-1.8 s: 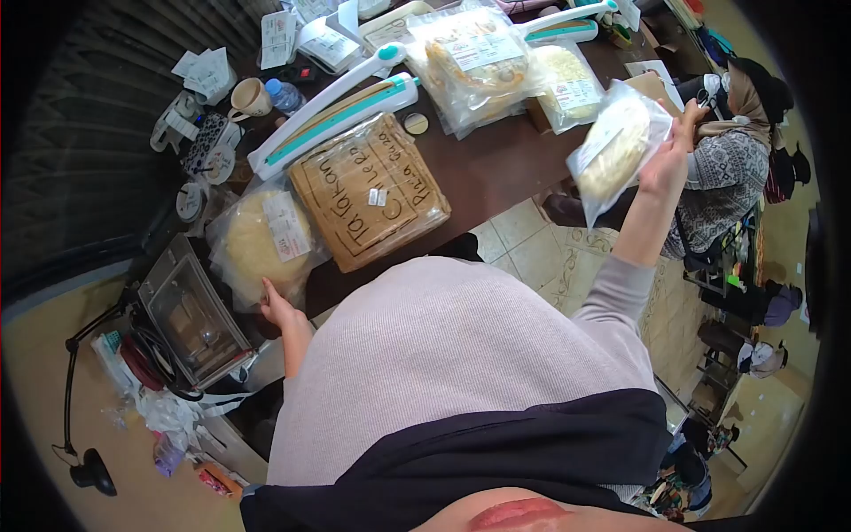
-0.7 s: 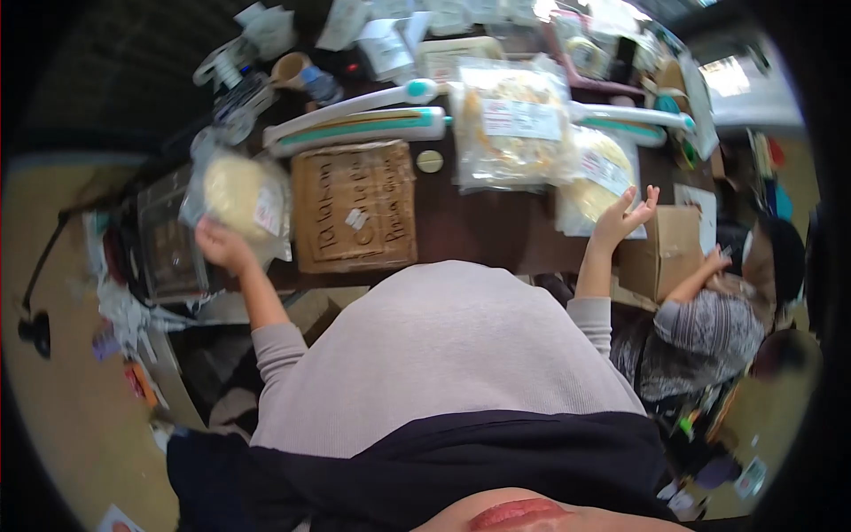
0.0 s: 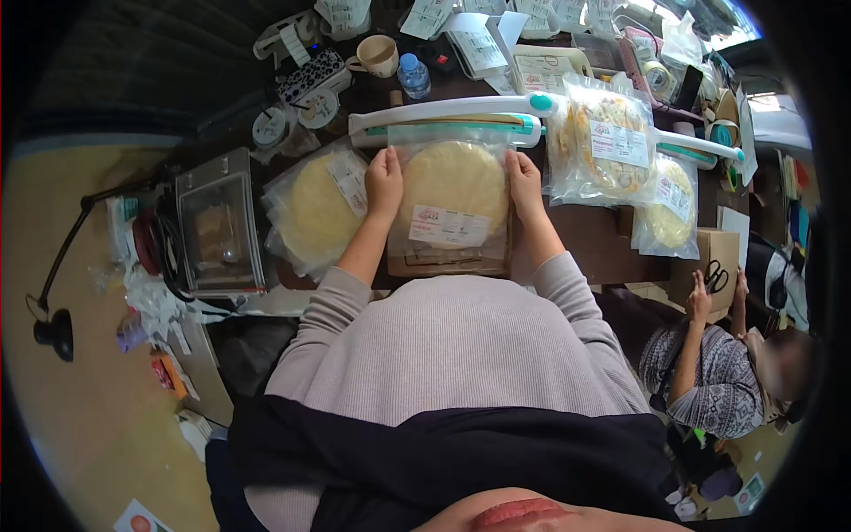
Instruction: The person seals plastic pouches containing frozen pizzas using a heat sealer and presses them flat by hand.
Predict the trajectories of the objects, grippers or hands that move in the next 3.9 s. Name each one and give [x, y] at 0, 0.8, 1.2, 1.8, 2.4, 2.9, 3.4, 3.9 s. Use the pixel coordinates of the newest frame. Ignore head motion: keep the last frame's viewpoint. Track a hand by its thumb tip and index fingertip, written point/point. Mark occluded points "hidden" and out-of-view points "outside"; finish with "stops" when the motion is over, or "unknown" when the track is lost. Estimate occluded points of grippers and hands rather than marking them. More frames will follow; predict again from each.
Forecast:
pizza in clear labeled pouch: [452, 194] [453, 176] [455, 171] [450, 171] [431, 173] [432, 170] [444, 175] [444, 175]
white and teal heat sealer: [452, 120] [452, 120] [449, 121] [436, 120] [434, 102] [435, 102] [429, 109] [435, 122]
left hand: [393, 149]/[402, 155] [396, 137]/[387, 137] [472, 195]/[467, 158] [446, 232]/[437, 197] [398, 256]/[376, 230] [401, 254]/[384, 225] [393, 273]/[396, 241] [177, 325]/[225, 329]
right hand: [509, 151]/[500, 161] [505, 133]/[514, 133] [420, 89]/[446, 98] [449, 108]/[430, 97] [430, 90]/[451, 93] [429, 90]/[452, 94] [422, 96]/[445, 98] [416, 100]/[441, 109]

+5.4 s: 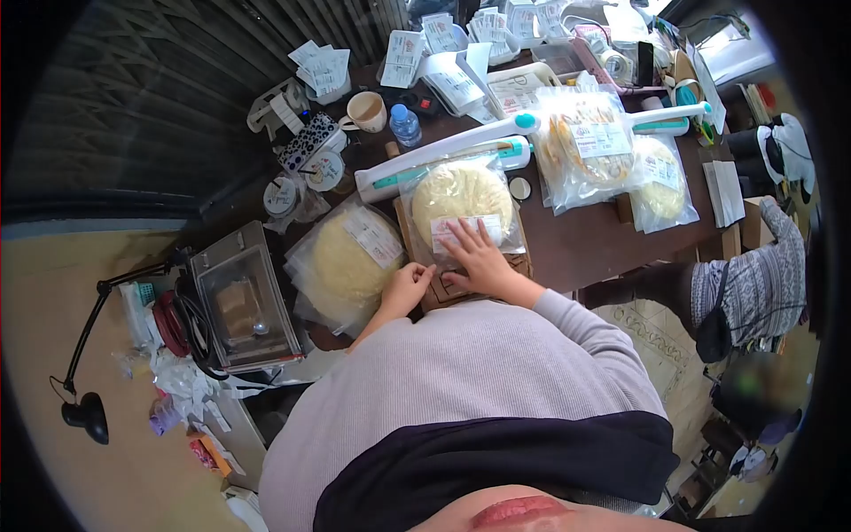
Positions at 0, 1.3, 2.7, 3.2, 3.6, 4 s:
pizza in clear labeled pouch: [461, 207] [583, 263] [661, 178] stops
pizza in clear labeled pouch: [352, 259] [351, 259] [518, 248] [475, 226] [460, 215] [460, 207]
left hand: [433, 270]/[425, 276] [344, 307]/[349, 301] [449, 253]/[461, 243] [418, 208]/[412, 214] [401, 187]/[395, 191] [470, 225]/[457, 194]
right hand: [448, 273]/[443, 238] [647, 224]/[627, 233] [578, 203]/[550, 202] [510, 173]/[505, 189] [499, 160]/[502, 171] [451, 121]/[459, 113]

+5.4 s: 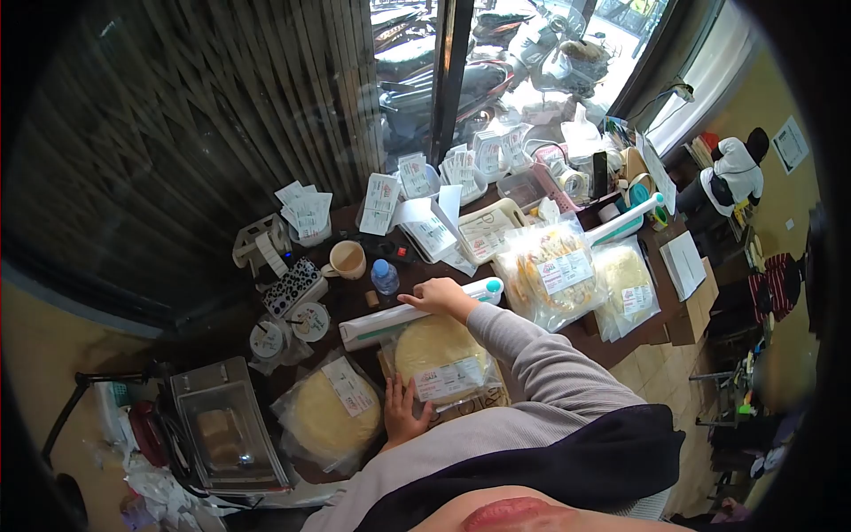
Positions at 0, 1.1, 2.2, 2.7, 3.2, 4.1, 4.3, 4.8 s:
pizza in clear labeled pouch: [440, 359] [438, 361] [436, 360] [436, 360] [441, 362] [584, 337] [640, 254] [627, 282]
left hand: [431, 405]/[412, 380] [429, 405]/[413, 381] [429, 405]/[413, 381] [442, 414]/[415, 381] [416, 414]/[416, 411] [360, 434]/[329, 429] [347, 454]/[327, 461] [338, 459]/[335, 472]
right hand: [402, 299]/[423, 303] [404, 299]/[424, 302] [403, 299]/[423, 301] [404, 298]/[424, 301] [408, 313]/[411, 294] [632, 300]/[617, 303] [675, 284]/[670, 271] [630, 324]/[622, 313]

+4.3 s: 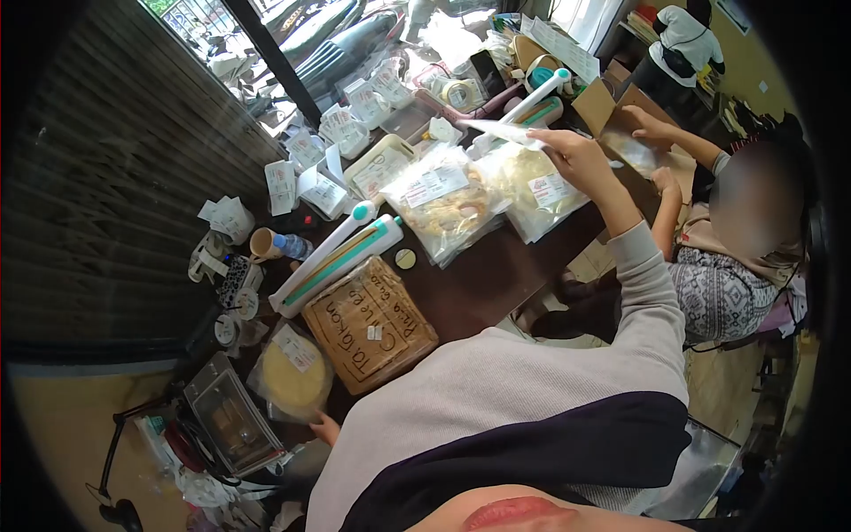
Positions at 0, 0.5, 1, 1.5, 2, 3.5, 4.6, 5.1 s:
pizza in clear labeled pouch: [508, 134] [541, 170] [527, 171] stops
pizza in clear labeled pouch: [294, 371] [294, 371] [294, 371] [294, 371] [295, 367] [371, 304] [356, 299] [347, 304]
white and teal heat sealer: [334, 259] [334, 259] [334, 259] [334, 259] [334, 259] [334, 259] [326, 266] [316, 272]
left hand: [319, 410]/[308, 421] [302, 414]/[309, 427] [308, 417]/[321, 423] [292, 413]/[297, 417] [287, 408]/[293, 417] [312, 302]/[311, 306] [365, 293]/[349, 276] [362, 354]/[350, 338]
right hand: [542, 150]/[532, 137] [550, 215]/[535, 205] [534, 222]/[534, 201] [461, 303]/[461, 299] [440, 263]/[450, 231] [381, 251]/[382, 258] [302, 267]/[325, 261] [302, 264]/[324, 258]

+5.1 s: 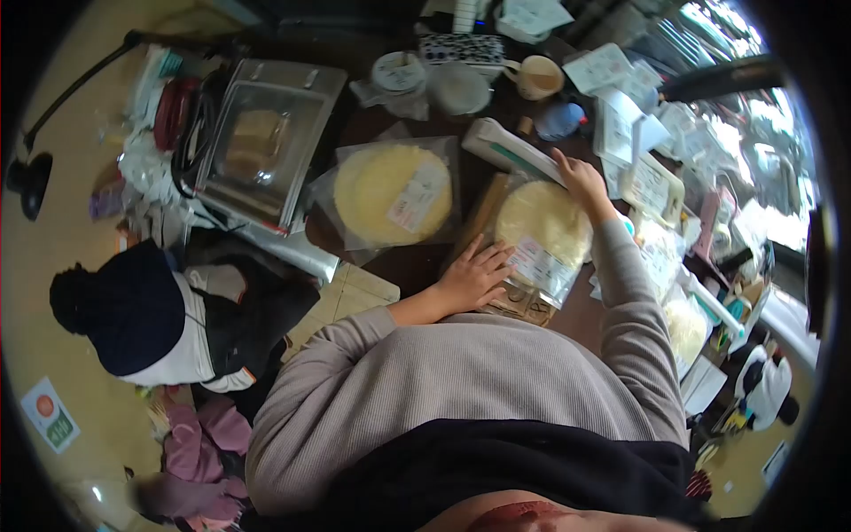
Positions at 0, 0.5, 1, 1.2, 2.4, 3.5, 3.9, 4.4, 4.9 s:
pizza in clear labeled pouch: [540, 235] [537, 234] [537, 234] [537, 234] [537, 234] [616, 321] [698, 363] [693, 352] [684, 343]
pizza in clear labeled pouch: [392, 194] [392, 194] [392, 194] [392, 194] [392, 194] [398, 250] [434, 252] [430, 250] [489, 274]
white and teal heat sealer: [545, 166] [543, 161] [547, 170] [547, 171] [558, 182] [570, 181] stops
left hand: [503, 291]/[513, 267] [376, 243]/[382, 246] [370, 241]/[384, 252] [383, 259]/[386, 266] [365, 240]/[379, 247] [363, 263]/[359, 227] [389, 269]/[400, 230] [391, 266]/[408, 231] [472, 332]/[486, 288]
right hand: [556, 153]/[561, 167] [556, 151]/[562, 162] [556, 152]/[564, 165] [556, 152]/[564, 164] [562, 177]/[588, 166] [671, 358]/[671, 344] [723, 400]/[727, 384] [710, 402]/[713, 387] [706, 400]/[708, 395]

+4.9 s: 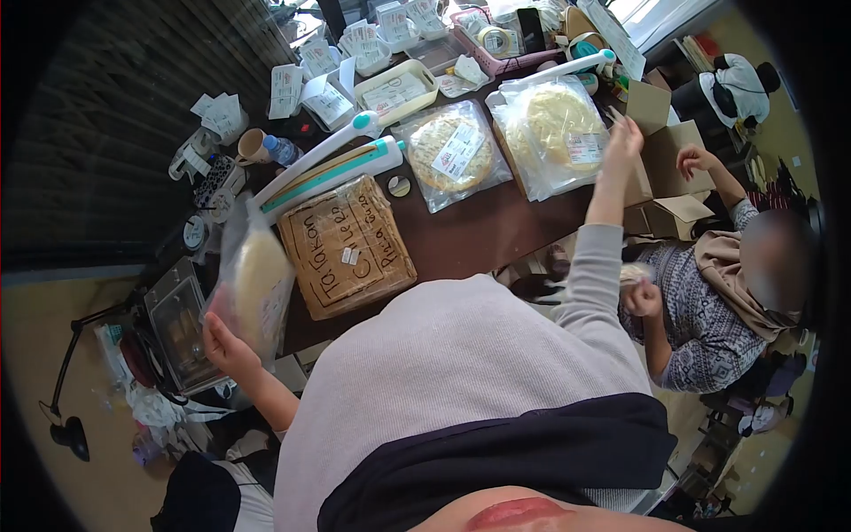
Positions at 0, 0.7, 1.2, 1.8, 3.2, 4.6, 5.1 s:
pizza in clear labeled pouch: [257, 282] [356, 242] [341, 223] [326, 219] [318, 223] stops
white and teal heat sealer: [327, 165] [327, 165] [327, 165] [311, 173] [310, 170] [300, 187] [296, 183]
left hand: [207, 315]/[217, 290] [293, 222]/[300, 229] [278, 204]/[276, 211] [339, 221]/[319, 200] [272, 363]/[282, 365] [287, 348]/[304, 347] [281, 344]/[292, 340]
right hand: [620, 120]/[623, 116] [379, 173]/[371, 184] [361, 160]/[369, 169] [293, 150]/[316, 145] [311, 158]/[322, 150] [288, 168]/[314, 168] [300, 182]/[308, 148]

